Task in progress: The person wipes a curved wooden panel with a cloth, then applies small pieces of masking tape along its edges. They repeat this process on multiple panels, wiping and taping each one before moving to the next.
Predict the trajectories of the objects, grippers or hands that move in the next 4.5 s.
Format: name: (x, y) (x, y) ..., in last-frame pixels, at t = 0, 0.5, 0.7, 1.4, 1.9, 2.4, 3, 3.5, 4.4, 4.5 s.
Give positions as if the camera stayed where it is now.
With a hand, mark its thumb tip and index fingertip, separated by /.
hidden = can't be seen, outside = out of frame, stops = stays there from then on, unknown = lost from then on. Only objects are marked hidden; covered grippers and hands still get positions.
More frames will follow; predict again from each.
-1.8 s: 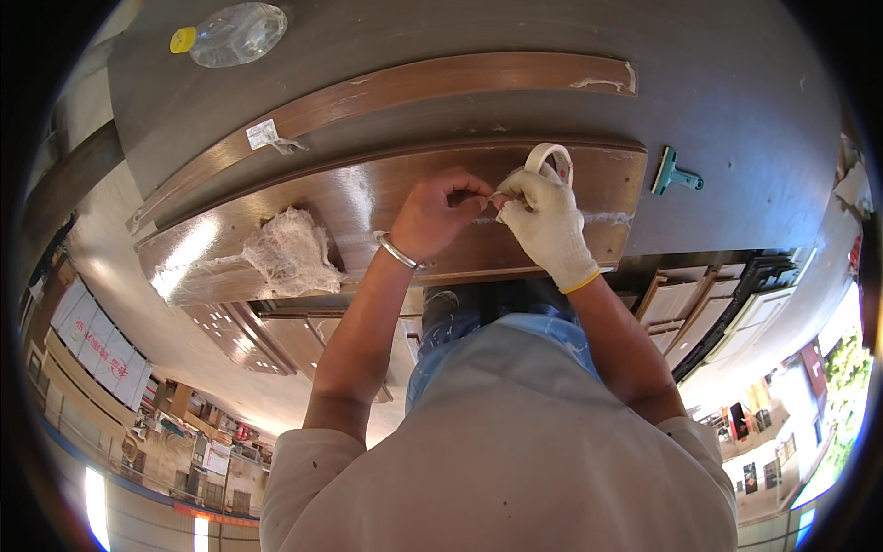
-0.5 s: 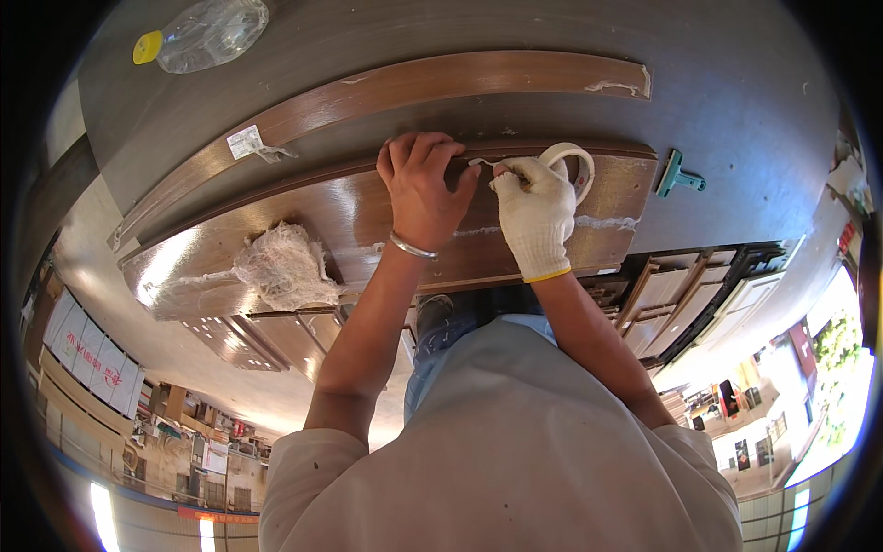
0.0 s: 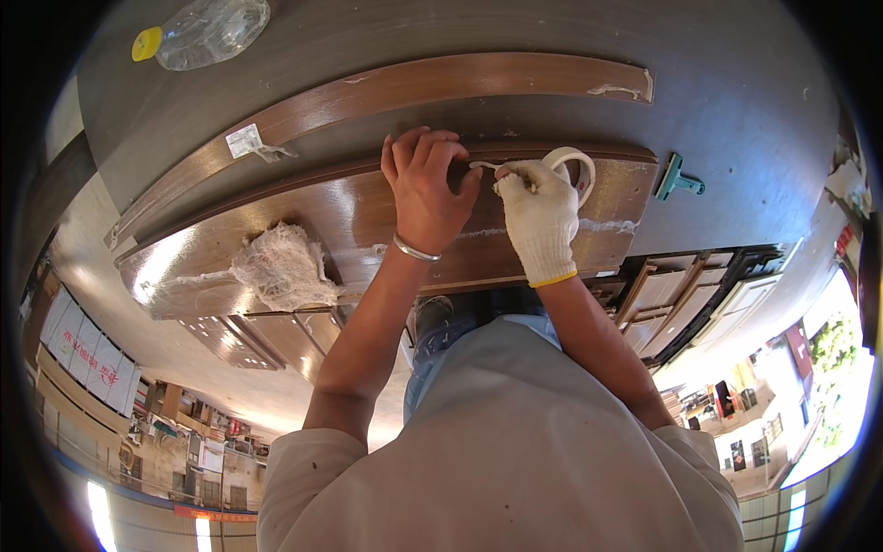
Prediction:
masking tape roll: (570, 172) (569, 173) (569, 172) (565, 175) (564, 175) (571, 165) (570, 163) (572, 163) (592, 178) (592, 179)
left hand: (468, 170)/(461, 156) (464, 170)/(460, 157) (467, 170)/(460, 159) (466, 170)/(460, 159) (465, 167)/(460, 156) (463, 168)/(458, 150) (475, 167)/(470, 159) (482, 167)/(471, 158) (490, 171)/(472, 157) (490, 171)/(472, 156)
right hand: (506, 175)/(505, 172) (503, 173)/(506, 172) (501, 173)/(504, 174) (503, 176)/(501, 178) (500, 176)/(502, 176) (504, 176)/(510, 175) (501, 172)/(510, 174) (507, 176)/(513, 172) (536, 192)/(536, 175) (533, 192)/(534, 176)

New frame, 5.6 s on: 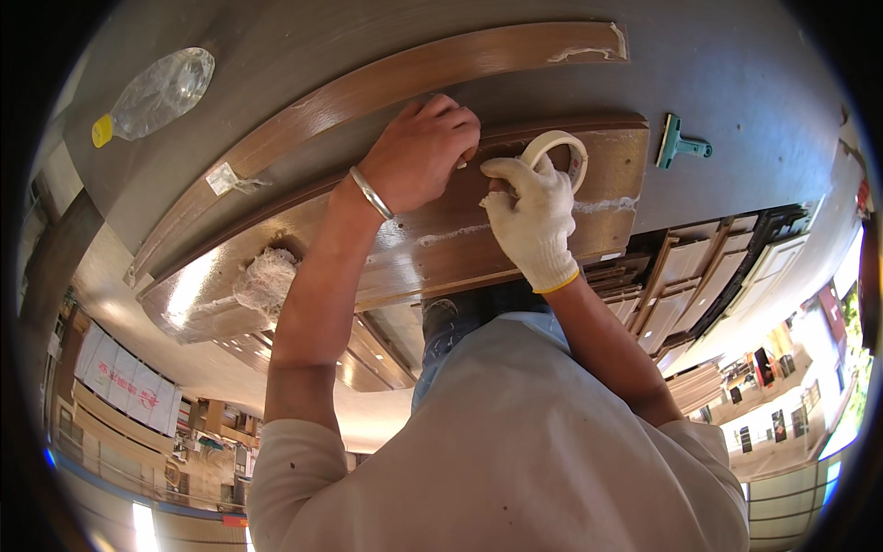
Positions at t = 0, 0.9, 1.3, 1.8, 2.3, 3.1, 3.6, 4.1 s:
masking tape roll: (556, 159) (556, 162) (553, 162) (554, 164) (555, 166) (566, 191) (641, 263) (630, 297)
left hand: (452, 153)/(460, 154) (454, 158)/(459, 149) (457, 155)/(461, 143) (456, 156)/(452, 132) (463, 117)/(452, 115) (440, 123)/(428, 119) (411, 119)/(395, 113) (403, 108)/(394, 98)
right hand: (497, 193)/(489, 172) (492, 196)/(487, 177) (491, 196)/(486, 178) (492, 196)/(487, 179) (491, 195)/(487, 180) (514, 199)/(504, 193) (599, 244)/(585, 233) (592, 277)/(578, 268)

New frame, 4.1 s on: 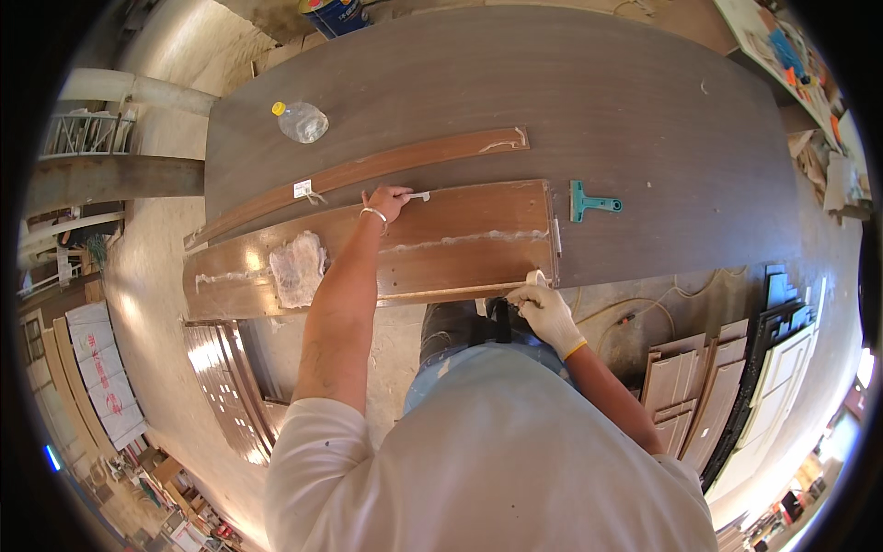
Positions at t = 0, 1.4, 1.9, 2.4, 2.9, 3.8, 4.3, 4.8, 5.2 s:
masking tape roll: (537, 282) (389, 274) (455, 284) (640, 241) (642, 237) (613, 233) stops
white wiping cloth: (297, 269) (331, 264) (414, 272) (613, 219) (629, 222) (463, 317) (460, 306) (453, 355) (447, 356)
wide brown wooden panel: (385, 248) (385, 248) (385, 248) (385, 248) (385, 248) (320, 259) (334, 249) (343, 291) (319, 297)
left hand: (413, 195)/(410, 193) (343, 278)/(332, 270) (425, 314)/(439, 288) (359, 333)/(360, 331) (349, 353)/(352, 350) (283, 293)/(291, 297) (275, 295)/(280, 298) (274, 337)/(277, 337) (248, 339)/(244, 339)
right hand: (524, 304)/(512, 298) (389, 295)/(380, 287) (428, 302)/(437, 284) (606, 240)/(625, 223) (621, 239)/(628, 226) (486, 280)/(475, 273) (485, 276)/(480, 269) (482, 328)/(485, 316) (485, 321)/(487, 305)

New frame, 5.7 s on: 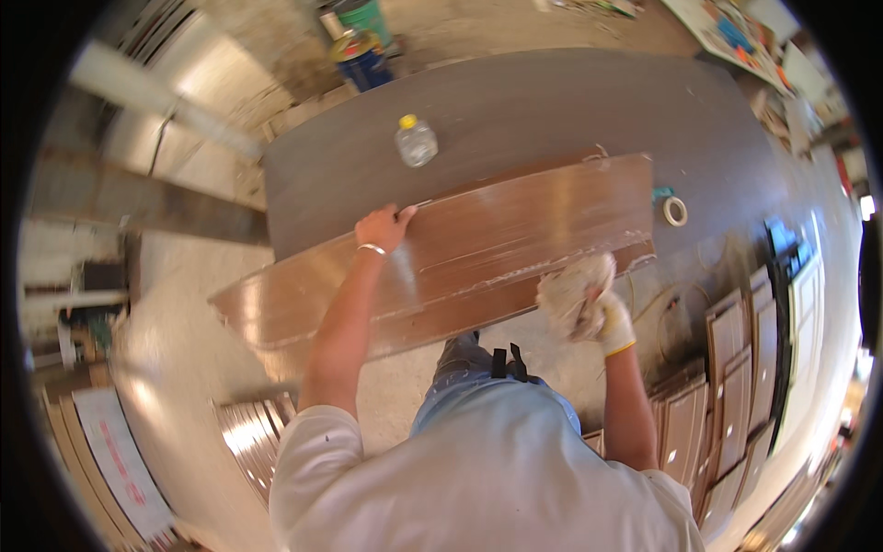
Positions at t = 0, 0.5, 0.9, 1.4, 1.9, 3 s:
white wiping cloth: (574, 295) (569, 285) (535, 265) (633, 214) (612, 173) (288, 261)
wide brown wooden panel: (435, 265) (457, 268) (450, 288) stops
left hand: (414, 209)/(394, 223) (405, 220)/(394, 230) (405, 250)/(397, 228) (447, 273)/(422, 253) (454, 280)/(429, 258) (355, 302)/(330, 295)
right hand: (598, 294)/(587, 286) (550, 316)/(555, 292) (547, 287)/(545, 277) (611, 224)/(627, 210) (570, 194)/(568, 188) (298, 278)/(281, 261)

